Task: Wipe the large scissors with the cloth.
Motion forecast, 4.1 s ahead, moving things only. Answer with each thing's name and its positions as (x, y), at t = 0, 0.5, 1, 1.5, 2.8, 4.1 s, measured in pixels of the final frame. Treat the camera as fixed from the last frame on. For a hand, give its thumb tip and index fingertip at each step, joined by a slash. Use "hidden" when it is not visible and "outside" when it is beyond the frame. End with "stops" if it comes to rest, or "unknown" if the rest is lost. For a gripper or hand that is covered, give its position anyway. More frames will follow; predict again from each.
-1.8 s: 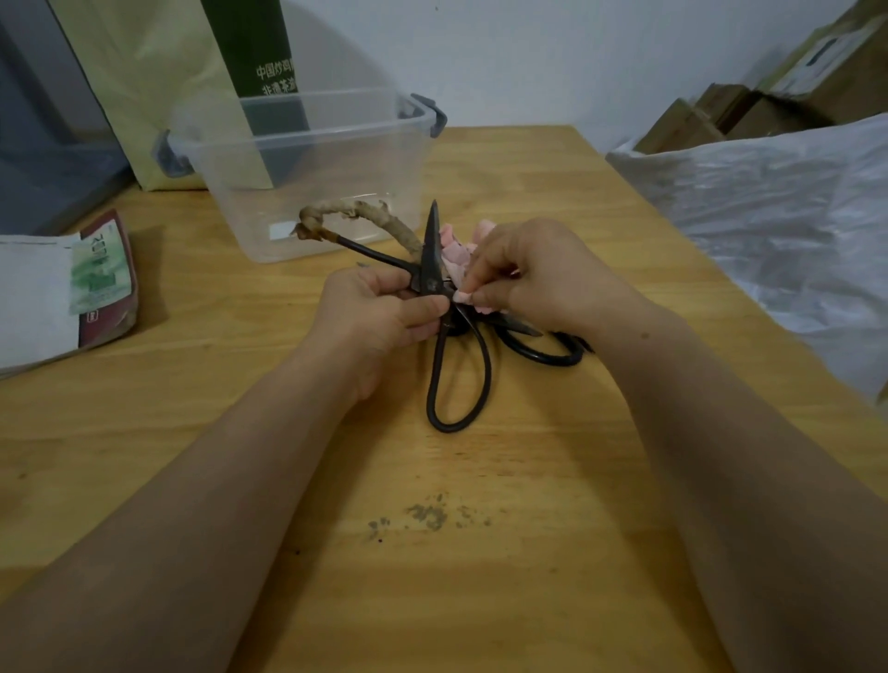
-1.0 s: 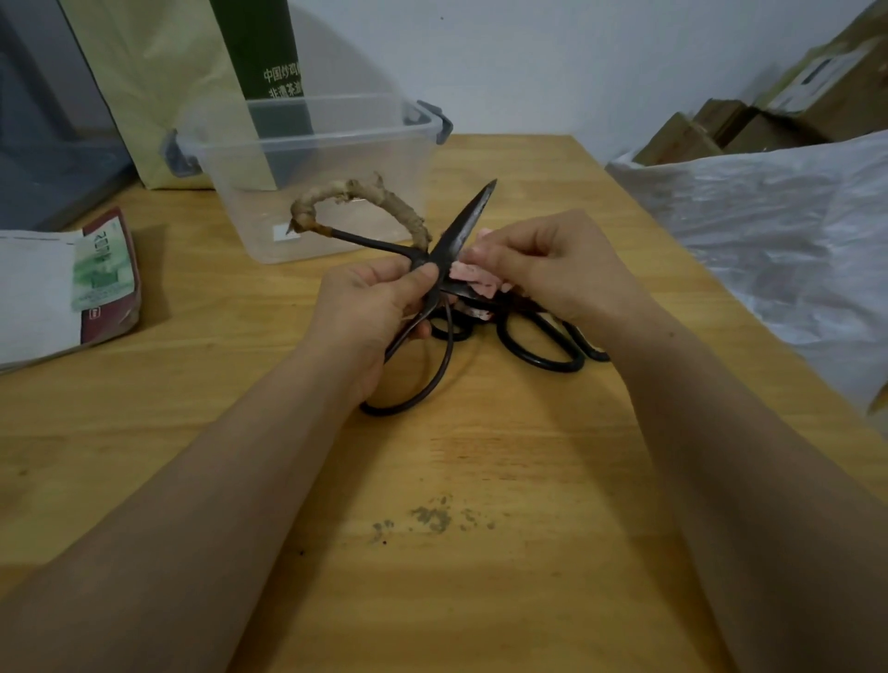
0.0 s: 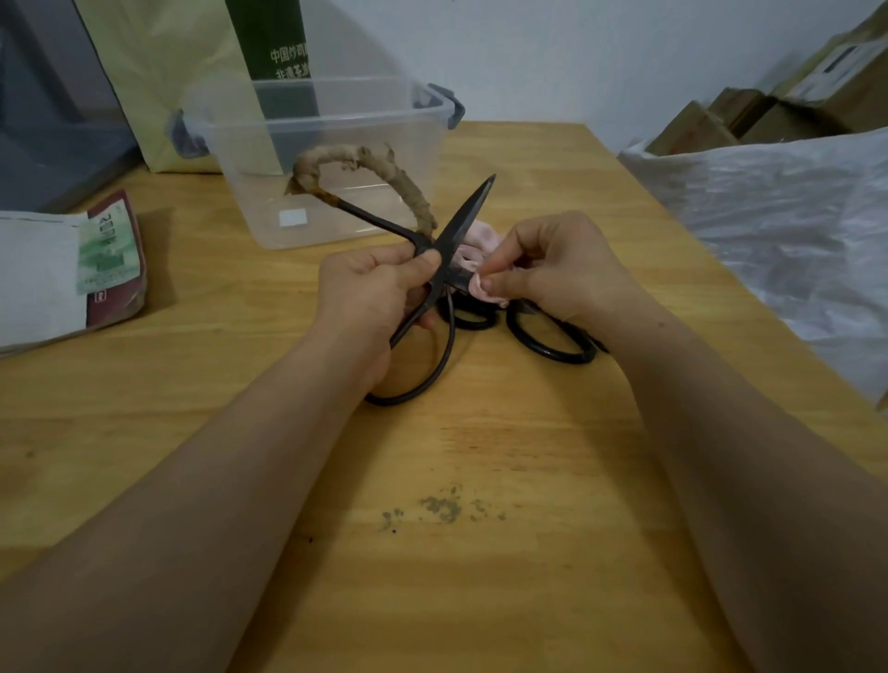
large black scissors with one wrapped handle: (436, 264) (432, 245) (427, 234) (433, 234) (418, 224) (413, 223)
left hand: (437, 259)/(436, 255) (432, 243)/(440, 240) (430, 231)/(440, 225) (434, 232)/(443, 227) (421, 222)/(421, 217) (411, 216)/(421, 215)
right hand: (478, 287)/(481, 273) (475, 258)/(484, 247) (461, 247)/(473, 236) (454, 247)/(463, 238) (469, 238)/(475, 231) (462, 241)/(471, 228)

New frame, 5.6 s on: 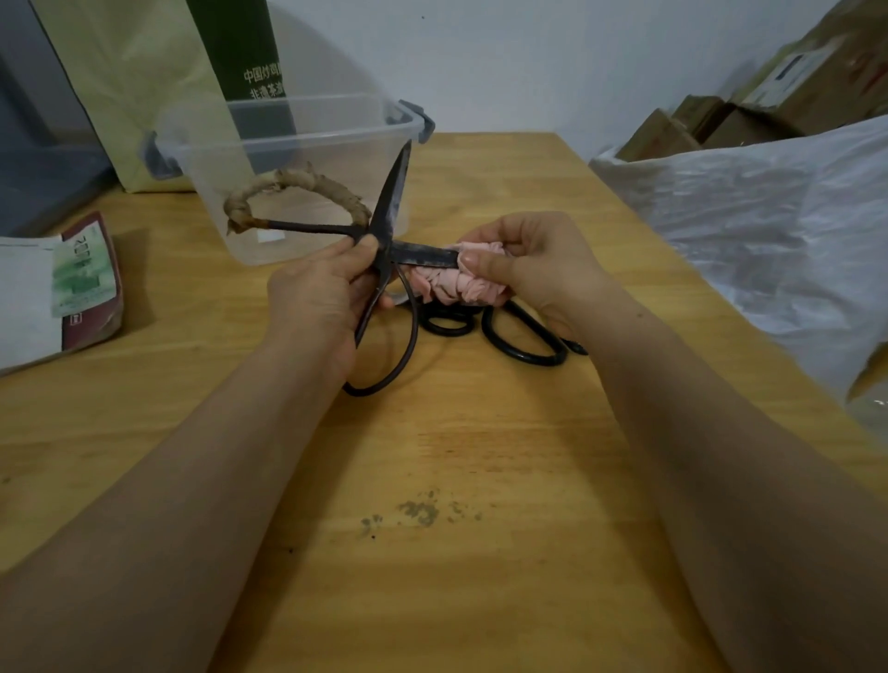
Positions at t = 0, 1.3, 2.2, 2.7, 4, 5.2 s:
large black scissors with one wrapped handle: (380, 250) (414, 263) (411, 262) (405, 256) (366, 238) (376, 249)
pink cloth: (465, 278) (468, 273) (450, 284) (439, 280) (436, 274) (463, 264)
left hand: (378, 243)/(378, 239) (415, 262)/(423, 250) (414, 260)/(421, 251) (407, 254)/(415, 243) (367, 232)/(354, 225) (379, 243)/(364, 239)
right hand: (463, 260)/(460, 251) (467, 241)/(453, 240) (428, 256)/(434, 290) (425, 241)/(419, 260) (448, 235)/(431, 240) (444, 252)/(439, 248)

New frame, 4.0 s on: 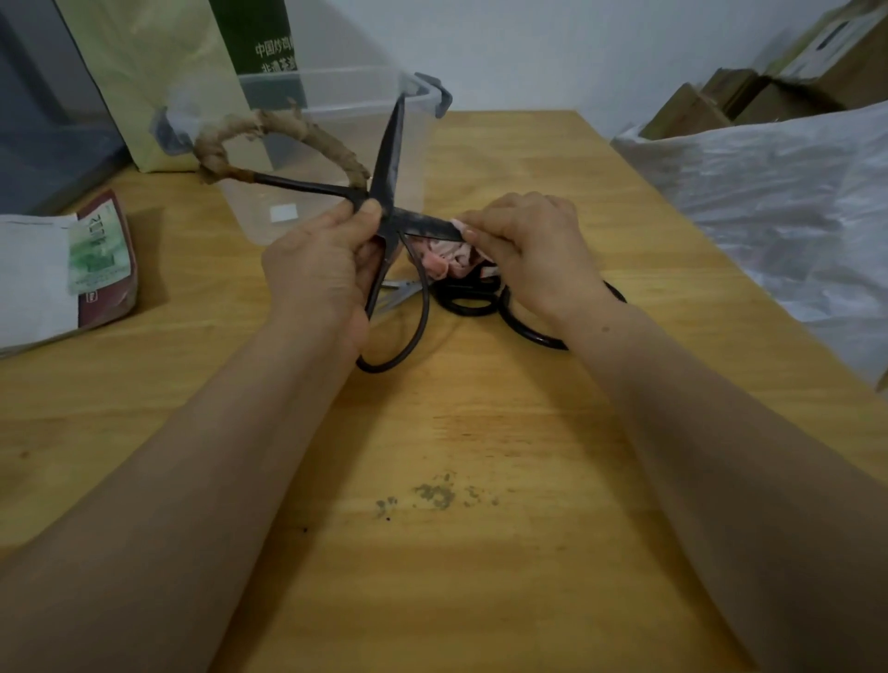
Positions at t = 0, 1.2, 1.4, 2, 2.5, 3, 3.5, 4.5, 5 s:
large black scissors with one wrapped handle: (380, 215) (391, 227) (388, 229) (390, 226) (374, 213) (429, 240) (432, 241) (422, 238) (401, 231)
pink cloth: (452, 254) (481, 244) (499, 243) (492, 243) (508, 242) (482, 239) (473, 253) (470, 267) (473, 261)
left hand: (381, 209)/(368, 202) (394, 220)/(378, 217) (393, 222)/(379, 222) (392, 222)/(383, 217) (374, 213)/(376, 208) (425, 232)/(418, 224) (434, 232)/(439, 221) (422, 229)/(421, 220) (405, 221)/(393, 212)
right hand: (465, 212)/(447, 218) (461, 230)/(456, 227) (484, 228)/(477, 228) (472, 222)/(468, 226) (522, 223)/(508, 225) (462, 237)/(477, 202) (454, 256)/(451, 242) (465, 262)/(483, 249) (462, 262)/(482, 253)

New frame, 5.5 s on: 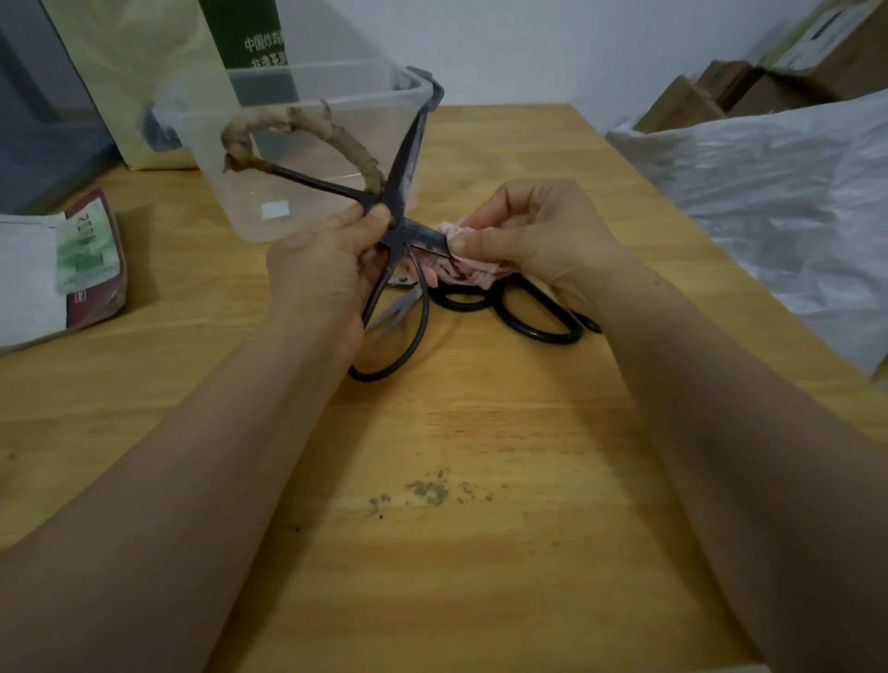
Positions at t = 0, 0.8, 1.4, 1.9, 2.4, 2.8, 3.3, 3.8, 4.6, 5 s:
large black scissors with one wrapped handle: (390, 223) (424, 231) (443, 237) (425, 239) (424, 238) (422, 239) (426, 243) (429, 241) (454, 243) (456, 240)
pink cloth: (462, 258) (465, 216) (479, 225) (446, 227) (446, 234) (442, 230) (451, 232) (457, 225) (497, 211) (493, 217)
left hand: (388, 212)/(377, 205) (423, 246)/(435, 221) (450, 262)/(458, 220) (438, 259)/(448, 235) (438, 258)/(445, 239) (438, 261)/(448, 233) (439, 263)/(444, 232) (439, 266)/(446, 228) (453, 256)/(465, 229) (455, 254)/(465, 228)
right hand: (452, 253)/(471, 239) (473, 203)/(474, 198) (468, 216)/(476, 209) (427, 224)/(416, 221) (433, 216)/(424, 217) (433, 204)/(435, 202) (426, 242)/(440, 220) (443, 224)/(448, 208) (487, 174)/(491, 192) (473, 186)/(474, 203)

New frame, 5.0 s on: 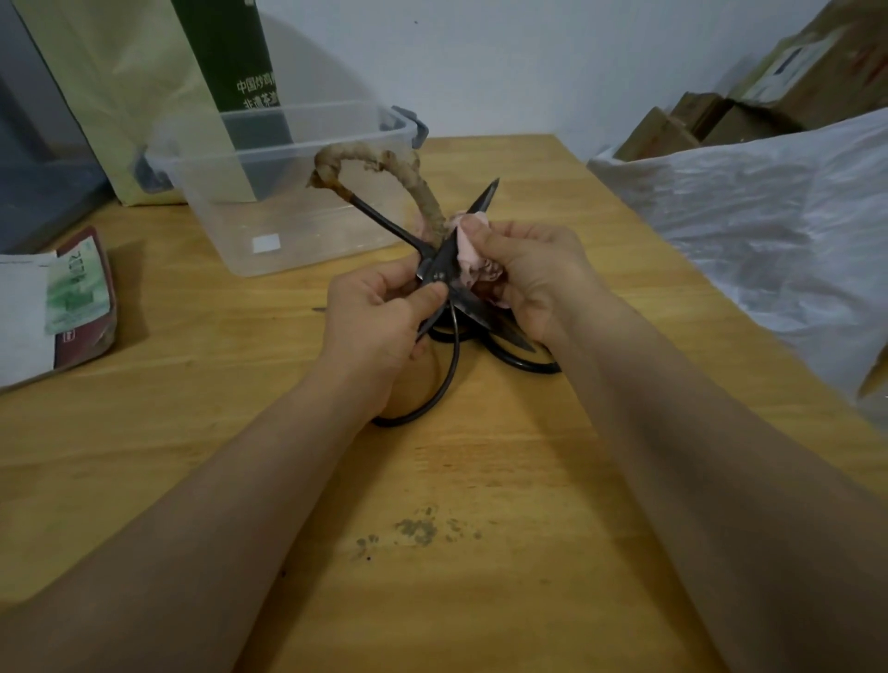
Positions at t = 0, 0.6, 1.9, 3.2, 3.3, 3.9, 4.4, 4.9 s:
large black scissors with one wrapped handle: (440, 275) (432, 278) (447, 283) (436, 279) (443, 285) (451, 289) (433, 281) (447, 284)
pink cloth: (476, 251) (462, 266) (491, 252) (474, 267) (483, 250) (507, 233) (475, 252) (495, 233)
left hand: (440, 288)/(448, 263) (431, 287)/(429, 263) (447, 293)/(455, 271) (436, 296)/(451, 278) (438, 299)/(447, 282) (451, 304)/(462, 285) (433, 295)/(442, 276) (448, 296)/(452, 277)
right hand: (456, 222)/(458, 238) (437, 247)/(449, 263) (478, 205)/(481, 232) (447, 249)/(453, 255) (476, 218)/(477, 233) (515, 195)/(512, 214) (476, 261)/(458, 245) (493, 209)/(492, 216)

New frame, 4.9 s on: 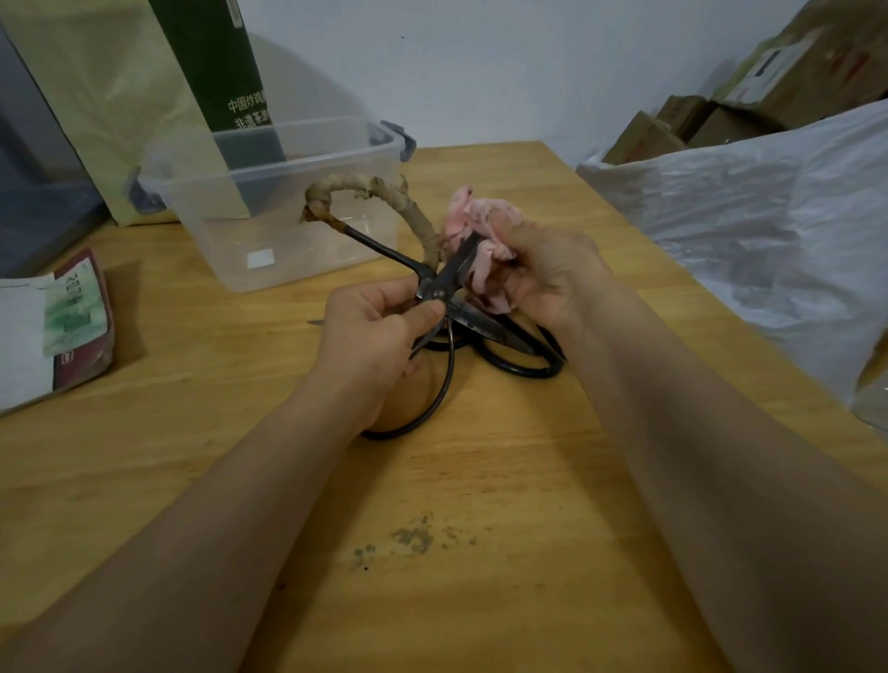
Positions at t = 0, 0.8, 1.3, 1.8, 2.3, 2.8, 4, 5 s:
large black scissors with one wrapped handle: (437, 294) (415, 295) (404, 303) (403, 301) (403, 299) (400, 305) (407, 296) (428, 292)
pink cloth: (483, 243) (512, 242) (421, 283) (418, 284) (424, 276) (419, 293) (434, 263) (494, 254)
left hand: (438, 306)/(441, 288) (416, 306)/(422, 293) (415, 317)/(420, 306) (417, 319)/(421, 304) (414, 320)/(418, 298) (417, 335)/(424, 306) (411, 309)/(421, 300) (434, 301)/(449, 286)
right hand: (480, 219)/(479, 226) (507, 191)/(497, 199) (401, 288)/(396, 282) (405, 294)/(394, 279) (423, 285)/(401, 268) (421, 316)/(399, 307) (422, 274)/(415, 259) (473, 193)/(469, 191)

